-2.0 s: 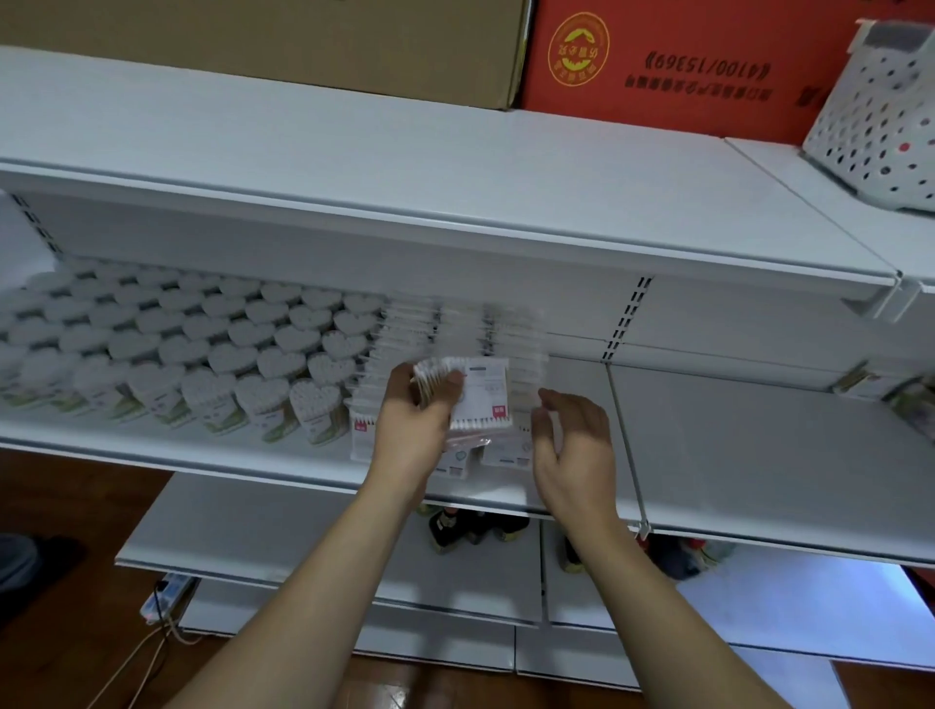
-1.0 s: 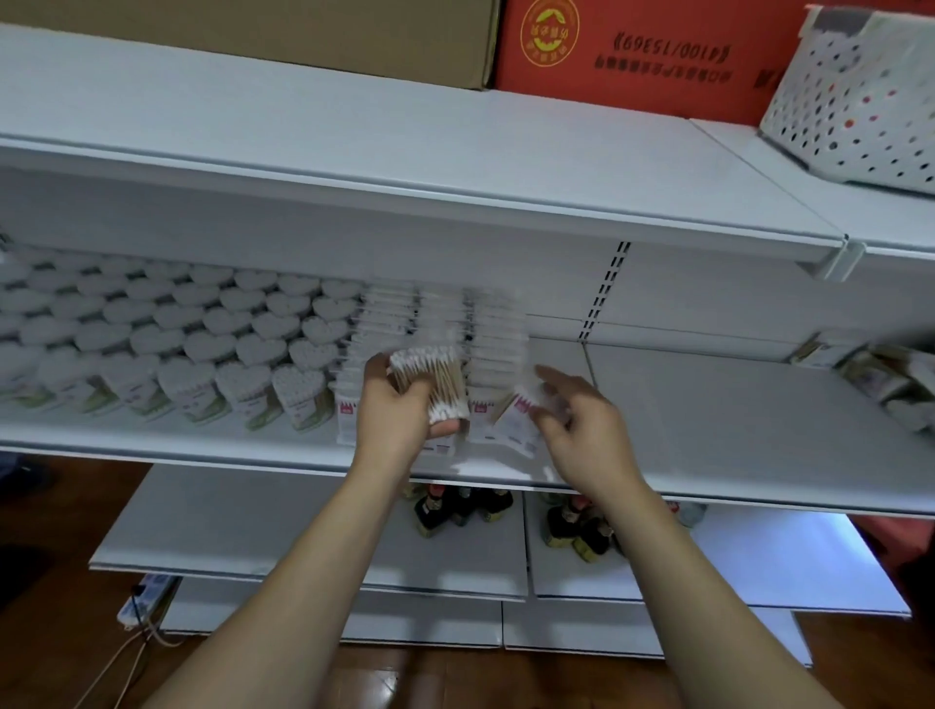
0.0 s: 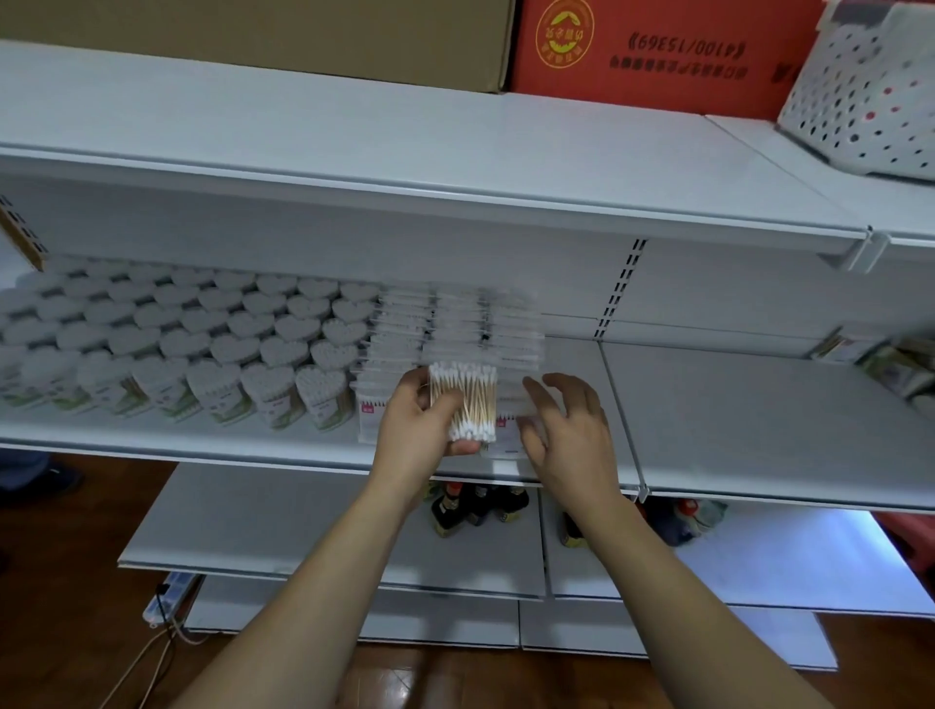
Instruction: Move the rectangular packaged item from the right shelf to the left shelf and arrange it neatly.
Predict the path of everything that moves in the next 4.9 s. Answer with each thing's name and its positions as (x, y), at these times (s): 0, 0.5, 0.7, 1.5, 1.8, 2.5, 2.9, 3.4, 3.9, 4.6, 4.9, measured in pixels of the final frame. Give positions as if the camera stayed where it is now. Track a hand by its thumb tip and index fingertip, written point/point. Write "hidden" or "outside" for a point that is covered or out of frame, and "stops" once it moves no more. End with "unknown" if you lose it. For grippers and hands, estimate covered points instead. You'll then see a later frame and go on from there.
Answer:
rectangular cotton swab pack: (466, 402) (589, 401) (623, 392) (565, 333) (547, 323) stops
rectangular cotton swab pack: hidden hidden hidden hidden hidden hidden hidden outside outside (915, 434) (890, 431)
left hand: (458, 389)/(455, 370) (575, 417)/(587, 375) (590, 380)/(574, 340) (552, 367)/(528, 336) (551, 362)/(523, 343) (660, 354)/(636, 318) (889, 421)/(854, 380) outside/(934, 399) outside/(920, 403) (915, 407)/(870, 399) outside/(930, 404)
right hand: (527, 418)/(531, 383) (605, 393)/(620, 355) (647, 390)/(668, 346) (584, 333)/(570, 309) (565, 327)/(556, 308) (670, 374)/(674, 347) (928, 453)/outside outside outside outside outside

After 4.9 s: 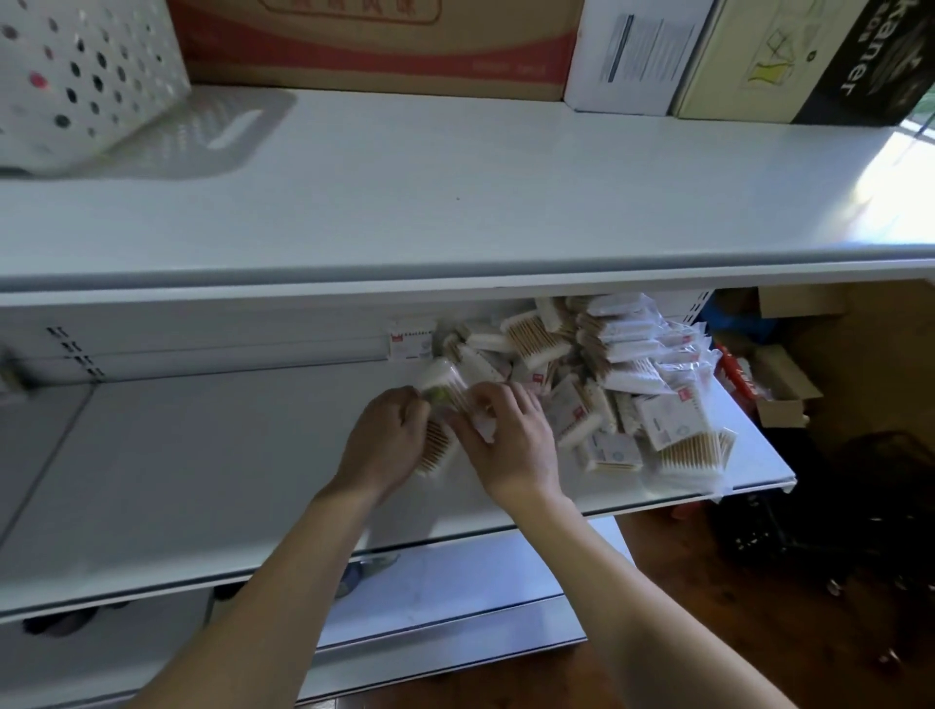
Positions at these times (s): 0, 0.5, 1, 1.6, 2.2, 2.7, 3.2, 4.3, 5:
heart-shaped swab container: (443, 387) (364, 399) (349, 400) (286, 395) (178, 480) outside outside outside outside
heart-shaped swab container: (456, 351) (456, 351) (447, 364) (366, 382) (267, 433) outside outside outside outside
left hand: (423, 398)/(427, 410) (385, 392)/(361, 398) (370, 396)/(344, 399) (301, 380)/(294, 397) (155, 478)/(180, 461) outside outside outside outside
right hand: (454, 409)/(476, 398) (465, 404)/(466, 357) (425, 375)/(449, 357) (393, 370)/(391, 351) (275, 440)/(287, 383) outside outside outside outside

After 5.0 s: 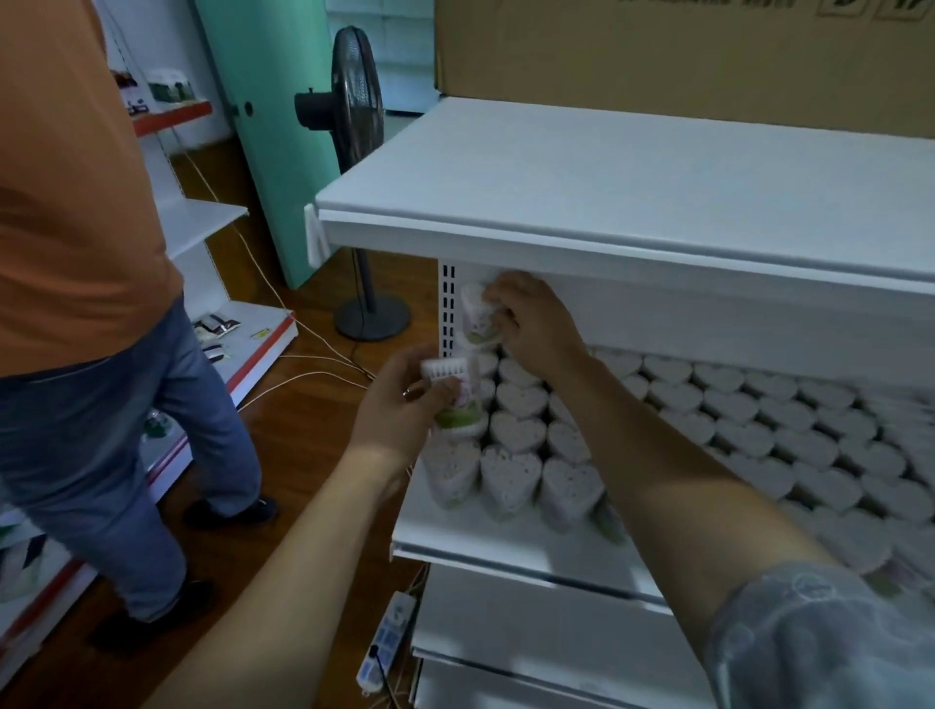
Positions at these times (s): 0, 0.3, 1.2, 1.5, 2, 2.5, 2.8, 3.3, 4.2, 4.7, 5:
heart-shaped swab container: (454, 395) (457, 383) (490, 334) (474, 337) (465, 334) (474, 331) stops
left hand: (452, 385)/(442, 352) (455, 379)/(449, 342) (436, 377)/(452, 354) (455, 398)/(454, 405) (460, 399)/(457, 383) (471, 370)/(460, 351) (609, 390)/(573, 356) outside outside outside outside
right hand: (499, 313)/(489, 301) (482, 313)/(481, 299) (488, 338)/(498, 313) (481, 354)/(485, 331) (477, 345)/(483, 325) (531, 353)/(547, 311) (647, 396)/(674, 354) outside outside outside outside

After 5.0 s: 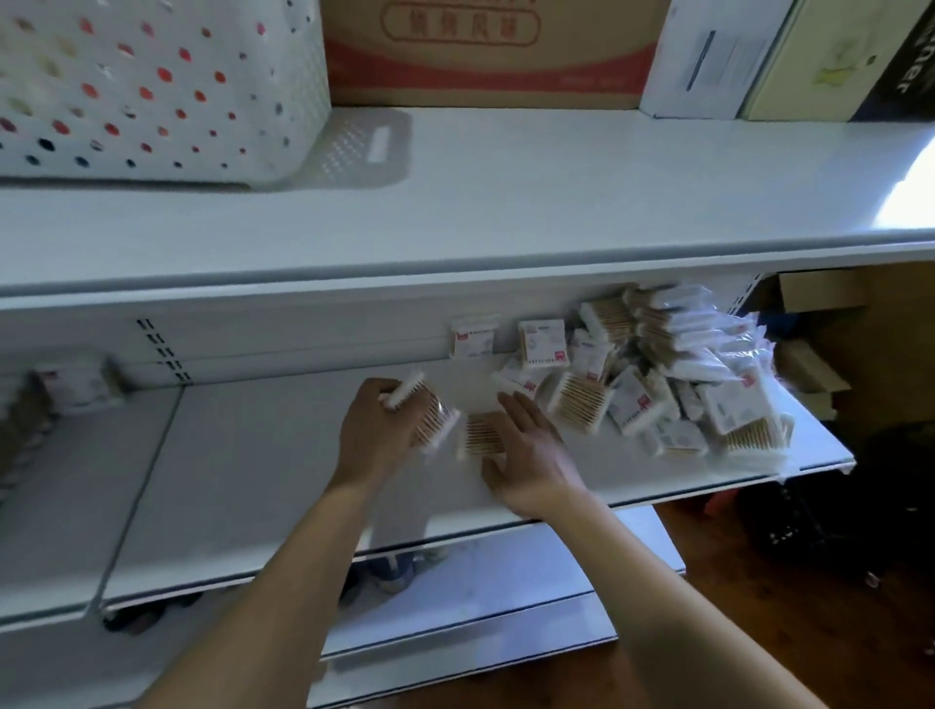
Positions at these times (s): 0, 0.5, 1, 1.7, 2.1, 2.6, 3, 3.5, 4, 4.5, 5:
rectangular cotton swab pack: (424, 412) (429, 422) (445, 390) (394, 397) (309, 420) (245, 431) (181, 437) outside outside outside outside
rectangular cotton swab pack: (482, 434) (450, 399) (476, 395) (414, 398) (328, 418) (265, 434) (199, 441) outside outside outside outside
rectangular cotton swab pack: (580, 402) (580, 402) (569, 393) (443, 400) (365, 423) (302, 437) (228, 449) outside outside outside outside
rectangular cotton swab pack: (473, 339) (473, 339) (473, 339) (473, 339) (465, 343) (425, 362) (309, 417) (189, 389) (128, 390) (134, 391) hidden
left hand: (431, 389)/(412, 397) (424, 366)/(444, 391) (482, 382)/(453, 385) (431, 381)/(398, 387) (336, 402)/(313, 410) (271, 414)/(247, 417) (205, 418)/(198, 418) outside outside outside outside
right hand: (490, 458)/(489, 414) (442, 421)/(462, 410) (575, 419)/(576, 386) (449, 442)/(450, 383) (462, 372)/(464, 321) (418, 371)/(423, 363) (294, 416)/(290, 391) (166, 393)/(169, 360) (87, 393)/(77, 367) (84, 398)/(89, 364) outside

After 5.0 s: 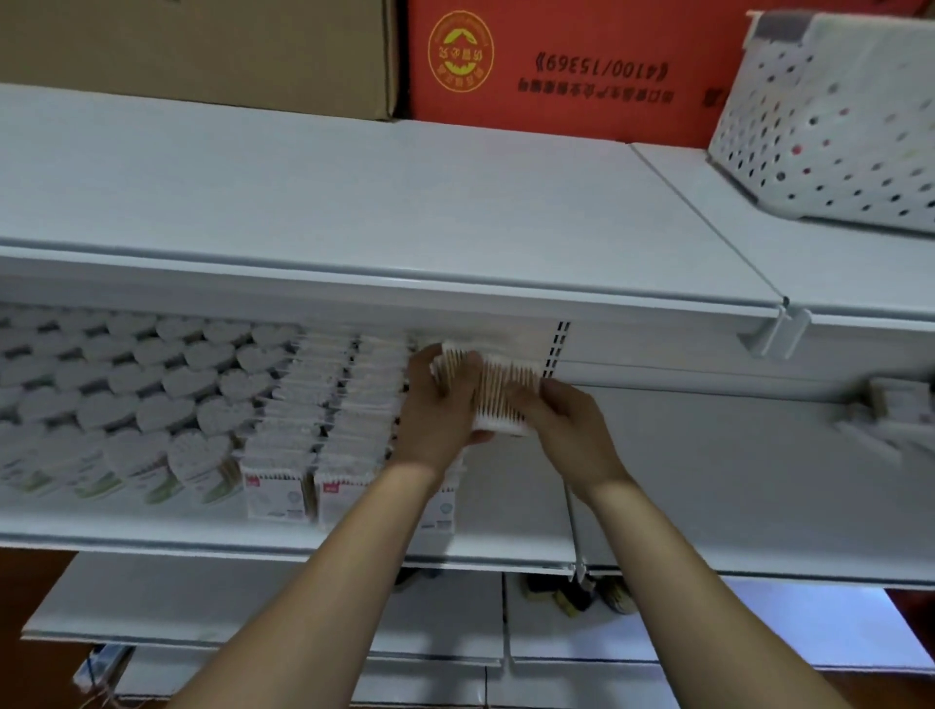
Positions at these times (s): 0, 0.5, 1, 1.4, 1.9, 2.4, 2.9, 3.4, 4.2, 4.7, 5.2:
rectangular cotton swab pack: (451, 370) (479, 368) (485, 385) (420, 372) (394, 374) (443, 373) (481, 368) (444, 384) (501, 373) (540, 392) (507, 420)
rectangular cotton swab pack: (470, 380) (511, 386) (518, 389) (458, 382) (433, 381) (498, 387) (538, 380) (531, 398) (506, 412) hidden hidden
rectangular cotton swab pack: (505, 395) (530, 394) (542, 417) (530, 385) (495, 392) (493, 393) (491, 395) (489, 397) hidden hidden hidden
left hand: (475, 357)/(445, 341) (498, 341)/(486, 342) (523, 376)/(486, 349) (423, 358)/(411, 345) (404, 362)/(394, 343) (447, 354)/(431, 334) (508, 386)/(476, 344) (431, 381)/(414, 346) (476, 388)/(484, 352) (517, 390)/(517, 358) (465, 411)/(453, 387)
right hand: (513, 384)/(507, 400) (557, 409)/(542, 380) (551, 423)/(556, 354) (545, 390)/(548, 352) (508, 400)/(509, 365) (504, 372)/(531, 399) (555, 389)/(553, 356) (539, 395)/(540, 370) (538, 359)/(520, 380) (551, 399)/(565, 346) (522, 428)/(517, 393)

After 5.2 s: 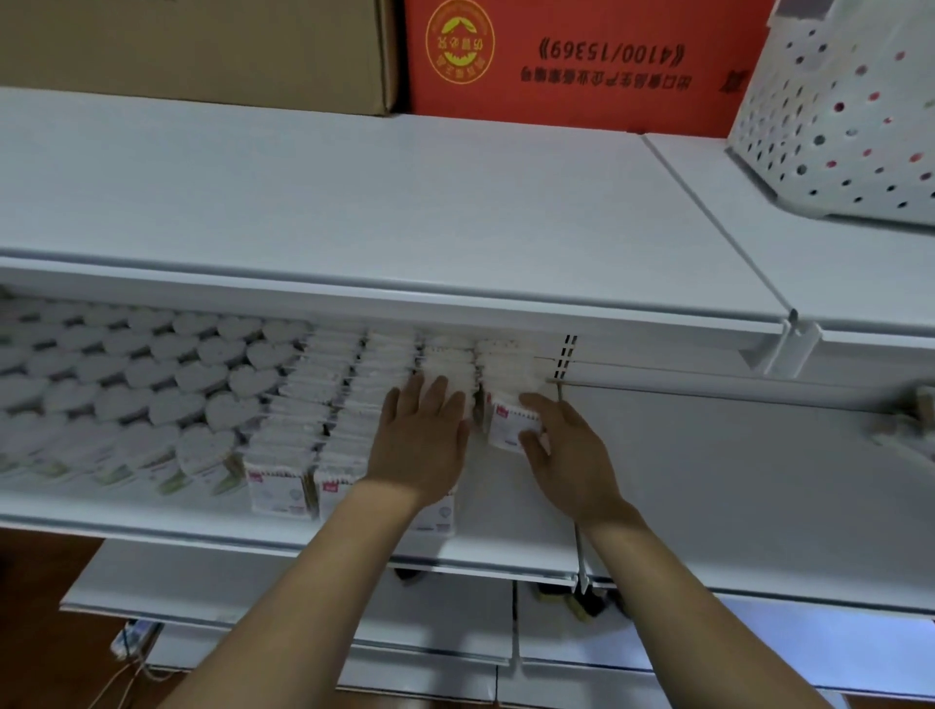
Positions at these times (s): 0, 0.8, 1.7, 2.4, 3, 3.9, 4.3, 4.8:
rectangular cotton swab pack: outside outside outside outside (914, 481) outside outside outside
rectangular cotton swab pack: (913, 450) (913, 450) (913, 450) (913, 450) (903, 447) outside outside outside
left hand: (468, 414)/(457, 387) (486, 408)/(476, 380) outside/(897, 445) outside/(899, 423) outside/(892, 471) outside outside outside
right hand: (528, 432)/(524, 396) (525, 426)/(540, 379) outside outside/(920, 433) (924, 468)/(922, 429) outside outside outside

